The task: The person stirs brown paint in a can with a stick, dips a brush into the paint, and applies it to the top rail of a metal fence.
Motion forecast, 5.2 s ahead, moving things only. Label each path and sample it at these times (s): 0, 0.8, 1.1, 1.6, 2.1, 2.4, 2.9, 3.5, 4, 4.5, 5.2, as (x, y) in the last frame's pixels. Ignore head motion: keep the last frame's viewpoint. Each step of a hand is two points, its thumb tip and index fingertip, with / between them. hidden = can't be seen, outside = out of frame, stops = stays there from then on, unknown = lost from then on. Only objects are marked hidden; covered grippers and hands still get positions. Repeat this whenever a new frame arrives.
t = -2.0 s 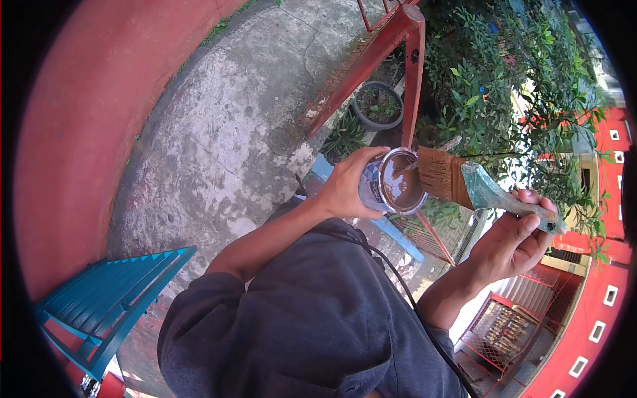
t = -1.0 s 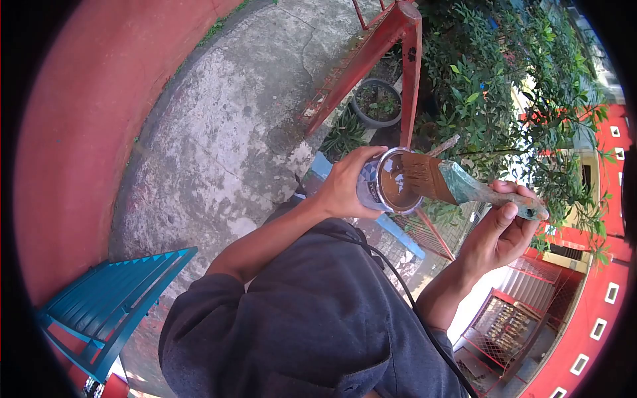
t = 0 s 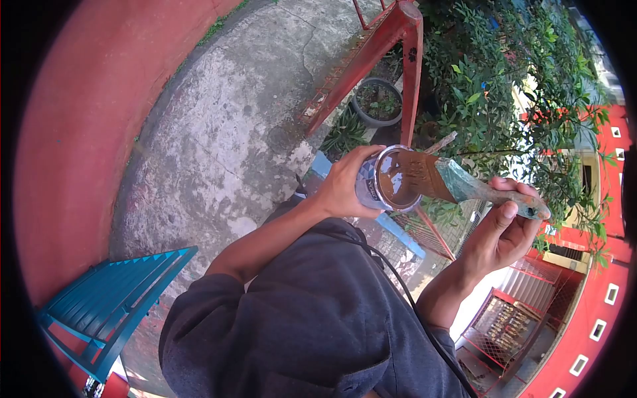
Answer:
open can of brown paint: (389, 179) (395, 185) (396, 185) (393, 183) (393, 178) (386, 173) (384, 156) (375, 140) (370, 142) (377, 145) (379, 142)
green-handled paintbrush: (461, 183) (492, 188) (496, 193) (474, 196) (459, 202) (457, 188) (449, 160) (433, 136) (425, 143) (413, 145) (421, 146)
wooden stirring stick: (434, 149) (419, 165) (422, 166) (440, 150) (434, 144) (426, 136) (430, 100) (420, 81) (409, 83) (408, 89) (398, 91)
left hand: (381, 208)/(384, 147) (382, 213)/(386, 153) (384, 214)/(387, 154) (385, 214)/(386, 153) (388, 208)/(386, 147) (385, 206)/(379, 143) (392, 191)/(378, 134) (386, 174)/(371, 119) (383, 174)/(368, 120) (392, 176)/(373, 125) (396, 172)/(374, 125)
right hand: (515, 202)/(516, 184) (556, 232)/(564, 199) (559, 238)/(568, 205) (528, 229)/(536, 204) (500, 232)/(512, 216) (501, 218)/(509, 203) (489, 193)/(485, 182) (463, 171)/(455, 160) (456, 174)/(450, 167) (437, 172)/(431, 169) (450, 168)/(445, 162)

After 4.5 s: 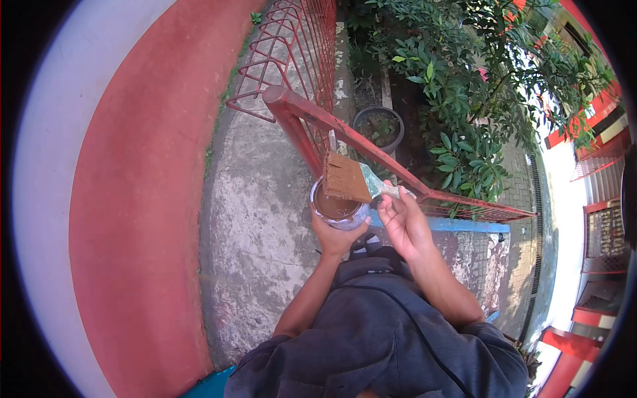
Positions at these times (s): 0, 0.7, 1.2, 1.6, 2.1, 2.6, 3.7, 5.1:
open can of brown paint: (339, 204) (343, 199) (339, 197) (337, 196) (333, 197) (325, 199) (307, 202) (314, 213)
green-handled paintbrush: (367, 183) (371, 181) (366, 176) (364, 177) (369, 176) (365, 171) (358, 118) (391, 146)
wooden stirring stick: (332, 143) (331, 148) (325, 148) (322, 148) (313, 148) (300, 145) (294, 175) (303, 188)
left hand: (367, 219)/(327, 191) (372, 211)/(332, 187) (368, 208)/(329, 186) (366, 206)/(328, 185) (365, 207)/(323, 186) (357, 208)/(312, 188) (337, 213)/(296, 195) (344, 226)/(299, 202)
right hand: (402, 189)/(398, 188) (408, 179)/(404, 175) (404, 174)/(397, 170) (401, 175)/(395, 171) (408, 175)/(401, 173) (404, 170)/(397, 168) (393, 122)/(391, 122) (423, 153)/(420, 150)

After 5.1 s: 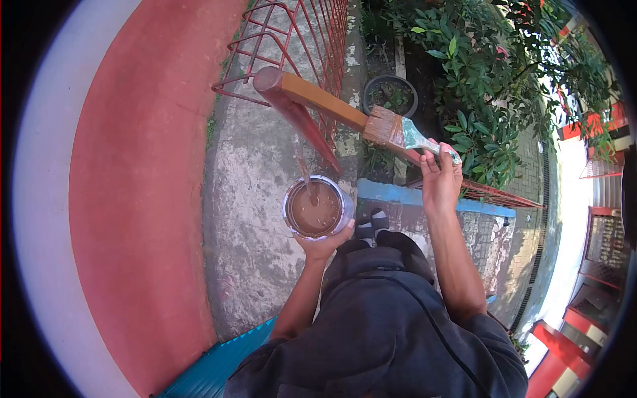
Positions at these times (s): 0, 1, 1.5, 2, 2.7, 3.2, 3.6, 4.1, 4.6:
open can of brown paint: (317, 207) (317, 230) (349, 232) (366, 248) (401, 231) (405, 207) (412, 195) (410, 208) (422, 238)
green-handled paintbrush: (410, 135) (399, 131) (425, 139) (443, 157) (447, 156) (438, 153) (441, 144) (442, 161) (443, 159)
wooden stirring stick: (307, 179) (304, 193) (330, 193) (342, 210) (385, 195) (391, 173) (402, 167) (404, 188) (415, 210)
left hand: (351, 224)/(301, 193) (351, 245)/(325, 213) (384, 245)/(352, 209) (399, 258)/(367, 227) (425, 244)/(396, 198) (428, 223)/(407, 174) (436, 212)/(414, 163) (433, 217)/(411, 182) (441, 249)/(425, 225)
right hand: (446, 148)/(443, 144) (436, 137)/(435, 134) (454, 148)/(453, 146) (462, 162)/(463, 161) (463, 158)/(464, 157) (456, 153)/(455, 152) (462, 148)/(462, 145) (459, 162)/(459, 161) (458, 157)/(457, 155)

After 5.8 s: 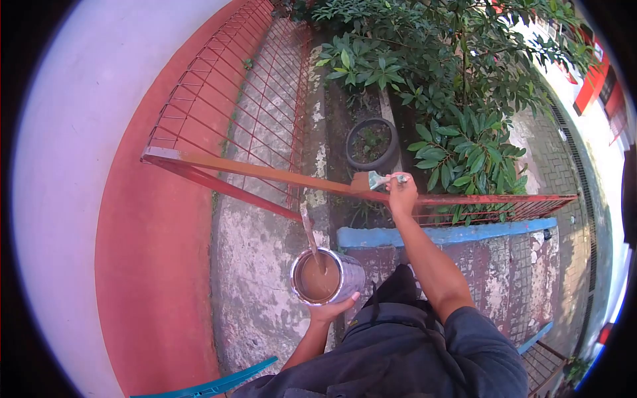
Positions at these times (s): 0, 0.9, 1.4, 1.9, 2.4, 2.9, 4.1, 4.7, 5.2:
open can of brown paint: (326, 277) (318, 230) (322, 223) (314, 236) (321, 234) (324, 221) (329, 217) (333, 216) (336, 212)
green-handled paintbrush: (375, 181) (354, 174) (382, 176) (358, 182) (403, 193) (422, 200) (408, 191) (416, 195) (411, 188)
wooden stirring stick: (312, 240) (312, 199) (316, 192) (301, 205) (312, 199) (318, 191) (321, 188) (328, 188) (332, 182)
left hand: (355, 296)/(323, 263) (344, 245)/(324, 213) (348, 236)/(320, 204) (340, 246)/(312, 217) (347, 248)/(327, 220) (348, 238)/(329, 207) (355, 230)/(334, 199) (359, 231)/(339, 197) (362, 231)/(345, 195)
right hand: (392, 176)/(394, 174) (373, 167)/(375, 166) (400, 171)/(401, 169) (376, 175)/(378, 173) (418, 189)/(420, 188) (449, 196)/(443, 198) (418, 187)/(419, 190) (426, 192)/(428, 194) (417, 185)/(420, 186)

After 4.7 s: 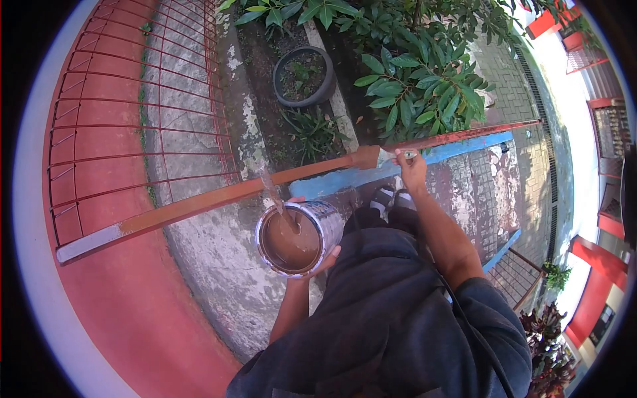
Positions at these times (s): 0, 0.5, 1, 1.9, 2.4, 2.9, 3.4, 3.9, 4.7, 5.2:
open can of brown paint: (298, 238) (300, 230) (304, 219) (303, 211) (306, 210) (310, 209) (313, 208) (308, 210) (321, 192) (328, 191)
green-handled paintbrush: (383, 156) (380, 155) (376, 156) (384, 146) (378, 161) (393, 150) (389, 145) (374, 146) (390, 153) (389, 150)
wooden stirring stick: (279, 200) (282, 188) (289, 175) (288, 167) (292, 166) (296, 164) (300, 163) (295, 166) (306, 150) (315, 147)
left hand: (336, 249)/(297, 208) (339, 245)/(304, 203) (343, 240)/(316, 201) (338, 226)/(307, 184) unknown
right hand: (397, 152)/(398, 153) (388, 151)/(391, 150) (387, 150)/(390, 151) (397, 141)/(399, 144) (389, 157)/(392, 157) (402, 144)/(404, 146) (394, 131)/(398, 135) (381, 134)/(385, 136) (400, 153)/(402, 150) (400, 146)/(402, 148)

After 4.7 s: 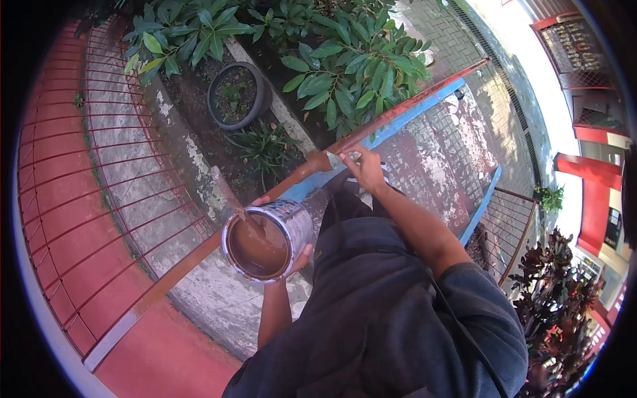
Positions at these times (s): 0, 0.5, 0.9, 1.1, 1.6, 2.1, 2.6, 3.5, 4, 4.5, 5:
open can of brown paint: (266, 241) (272, 237) (285, 214) (289, 207) (299, 196) (336, 203) (397, 202) (400, 225) (385, 225) (373, 199) (381, 188)
green-handled paintbrush: (332, 159) (330, 158) (364, 137) (366, 131) (365, 139) (399, 120) (455, 135) (445, 135) (376, 144) (374, 130) (396, 109)
wooden stirring stick: (237, 205) (244, 199) (262, 173) (267, 168) (274, 160) (305, 186) (371, 184) (371, 212) (353, 221) (337, 191) (348, 177)
left hand: (311, 246)/(255, 202) (319, 242)/(262, 197) (329, 223)/(278, 176) (332, 214)/(284, 170) (338, 203)/(296, 164) (367, 199)/(320, 180) (420, 200)/(384, 186) (424, 218)/(391, 213) (409, 210)/(363, 210) (398, 186)/(348, 183) (404, 173)/(354, 171)
right hand: (343, 155)/(345, 151) (340, 150)/(343, 150) (368, 131)/(372, 131) (375, 126)/(379, 128) (374, 132)/(376, 132) (414, 116)/(412, 116) (472, 136)/(470, 135) (463, 130)/(457, 127) (394, 142)/(390, 141) (386, 134)/(388, 130) (407, 105)/(407, 104)

